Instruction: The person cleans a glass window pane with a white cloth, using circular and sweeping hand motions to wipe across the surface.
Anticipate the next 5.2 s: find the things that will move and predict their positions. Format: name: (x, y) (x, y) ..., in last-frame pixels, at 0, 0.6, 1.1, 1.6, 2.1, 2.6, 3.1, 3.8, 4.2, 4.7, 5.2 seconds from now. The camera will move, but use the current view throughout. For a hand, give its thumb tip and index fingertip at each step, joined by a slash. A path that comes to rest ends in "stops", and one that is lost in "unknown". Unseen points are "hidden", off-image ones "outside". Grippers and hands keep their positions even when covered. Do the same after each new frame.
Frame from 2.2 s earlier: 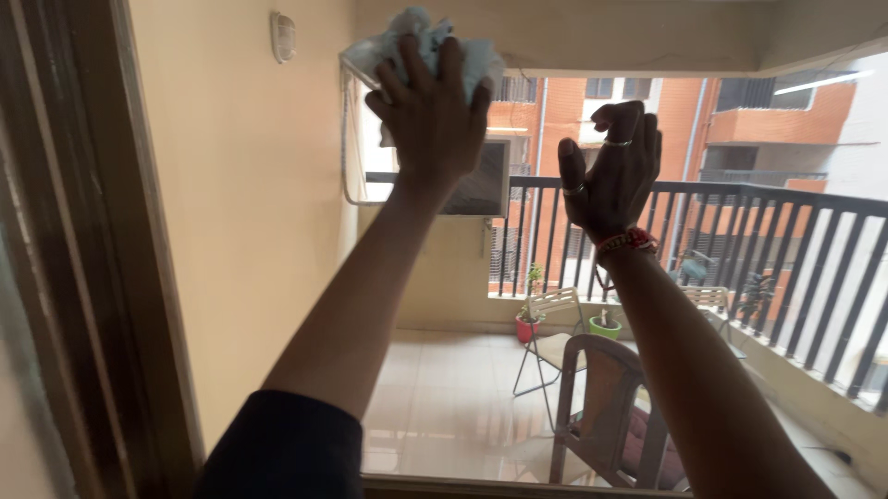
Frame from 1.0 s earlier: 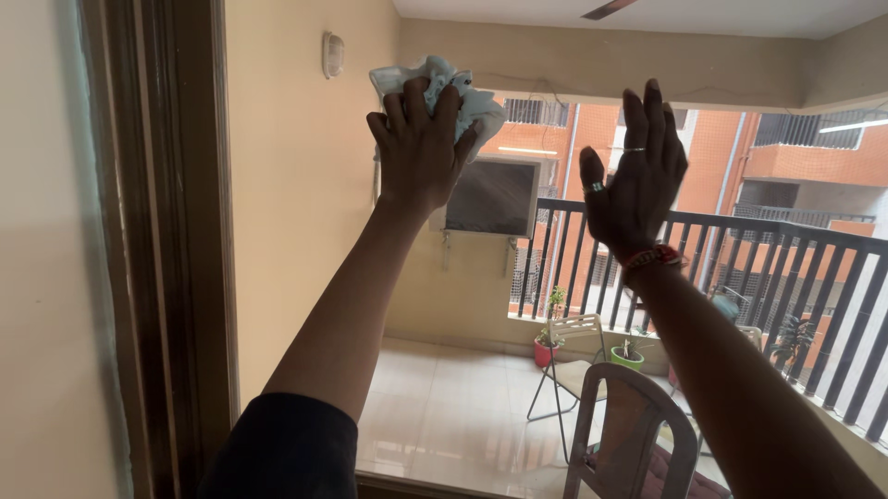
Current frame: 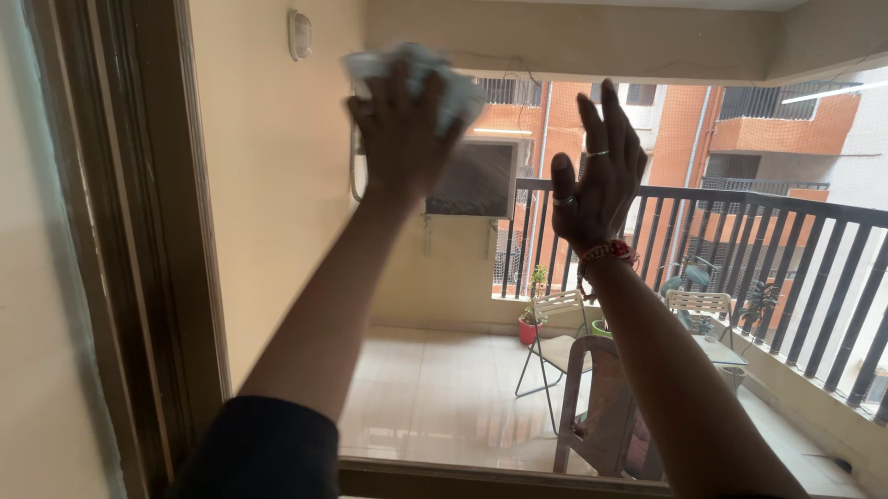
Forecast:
white cleaning cloth: (413, 83) (501, 124) (514, 188) (506, 156) (504, 138) (406, 143) (491, 74) (598, 81) (610, 14) (478, 100) (470, 101)
left hand: (463, 117)/(433, 74) (546, 161)/(526, 116) (518, 137)/(506, 108) (407, 165)/(388, 171) (405, 160)/(389, 174) (393, 169)/(382, 168) (394, 164)/(381, 173) (398, 161)/(386, 176) (404, 159)/(388, 179) stops
right hand: (563, 158)/(584, 98) (558, 167)/(591, 97) (493, 189)/(514, 115) (503, 194)/(504, 143) (495, 155)/(504, 125) (402, 163)/(395, 123) (488, 93)/(489, 46) (589, 90)/(600, 51) (611, 30)/outside (469, 121)/(471, 84) (461, 129)/(476, 72)

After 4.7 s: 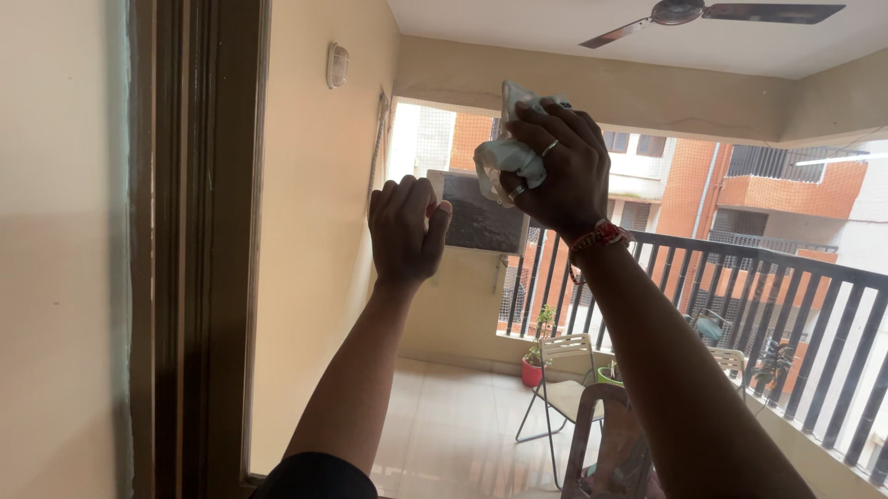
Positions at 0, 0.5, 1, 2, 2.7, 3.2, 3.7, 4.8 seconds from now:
white cleaning cloth: (516, 146) (512, 147) (496, 166) (492, 165) (495, 175) (480, 190) (473, 209) (480, 178)
left hand: (446, 200)/(427, 217) (447, 195)/(428, 213) (448, 195)/(427, 213) (441, 192)/(422, 210) (438, 196)/(422, 211) (485, 235)/(445, 192) (493, 248)/(465, 174) (501, 242)/(482, 166)
right hand: (506, 164)/(511, 131) (503, 173)/(517, 120) (491, 172)/(499, 148) (455, 204)/(503, 161) (481, 195)/(503, 171) (467, 214)/(490, 182) (465, 234)/(491, 181) (468, 216)/(488, 179)

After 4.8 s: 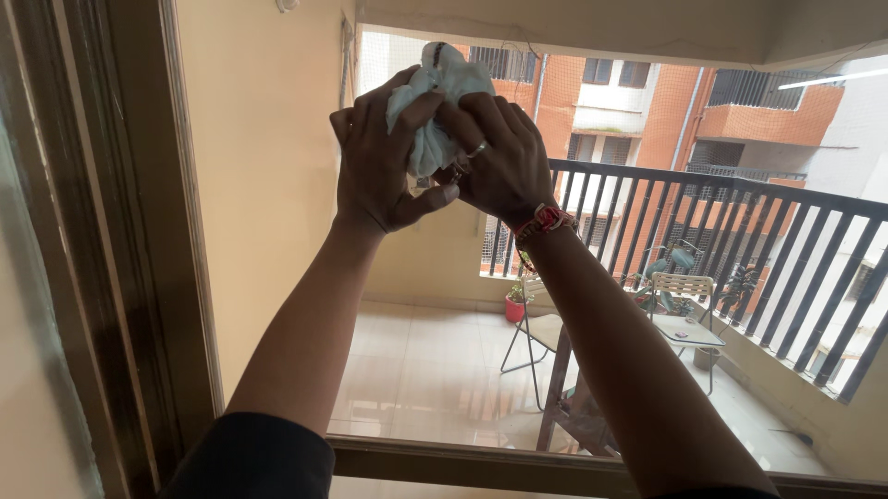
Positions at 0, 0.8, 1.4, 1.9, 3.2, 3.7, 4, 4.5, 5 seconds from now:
white cleaning cloth: (437, 108) (409, 96) (232, 95) (224, 147) (190, 266) (239, 254) (245, 136) (324, 209) (310, 201)
left hand: (463, 181)/(438, 93) (459, 154)/(429, 109) (264, 125)/(222, 78) (303, 137)/(228, 84) (295, 301)/(258, 216) (305, 283)/(299, 246) (337, 139)/(326, 95) (444, 209)/(459, 153) (434, 229)/(427, 162)
right hand: (427, 153)/(447, 109) (441, 187)/(435, 137) (425, 175)/(462, 142) (431, 179)/(459, 151) (431, 170)/(458, 159) (440, 172)/(464, 162) (442, 170)/(467, 162) (431, 184)/(458, 139) (326, 227)/(338, 112)

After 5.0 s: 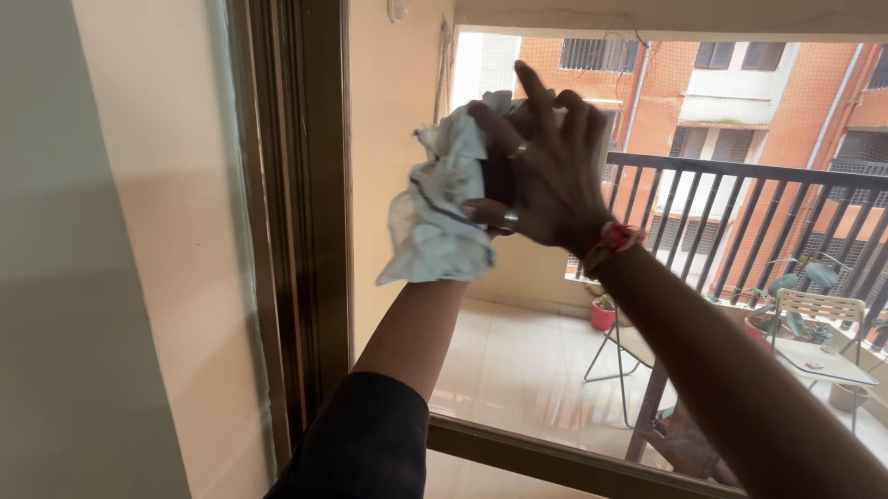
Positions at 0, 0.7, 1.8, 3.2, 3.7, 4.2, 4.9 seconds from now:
white cleaning cloth: (447, 194) (480, 117) (592, 55) (521, 26) (525, 4) (535, 30) (490, 128)
left hand: (555, 225)/(557, 161) (516, 265)/(530, 223) (406, 194)/(384, 140) (408, 193)/(392, 141) (417, 194)/(402, 141) (417, 195)/(403, 142) (409, 195)/(400, 142)
right hand: (460, 217)/(478, 115) (493, 112)/(475, 56) (538, 93)/(576, 38) (499, 57)/(499, 7) (513, 16)/outside (517, 50)/(530, 5) (493, 167)/(482, 129)

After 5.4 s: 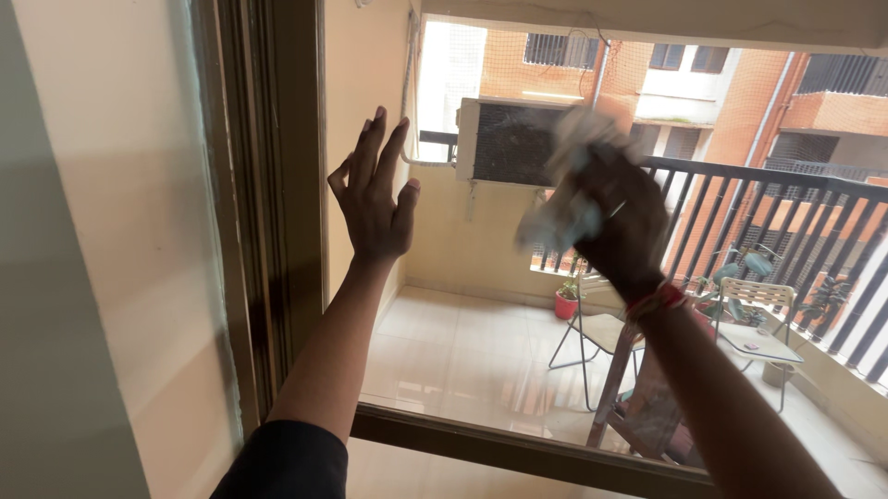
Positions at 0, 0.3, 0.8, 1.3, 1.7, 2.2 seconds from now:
white cleaning cloth: (576, 180) (542, 275) (568, 262) (666, 147) (528, 275) (510, 259)
left hand: (412, 177)/(401, 124) (415, 175)/(402, 123) (417, 177)/(398, 123) (507, 232)/(483, 172) (481, 219)/(468, 173) (479, 222)/(463, 171)
right hand: (559, 193)/(577, 164) (538, 287)/(528, 265) (552, 289)/(564, 262) (630, 167)/(654, 148) (531, 279)/(523, 255) (518, 274)/(502, 248)

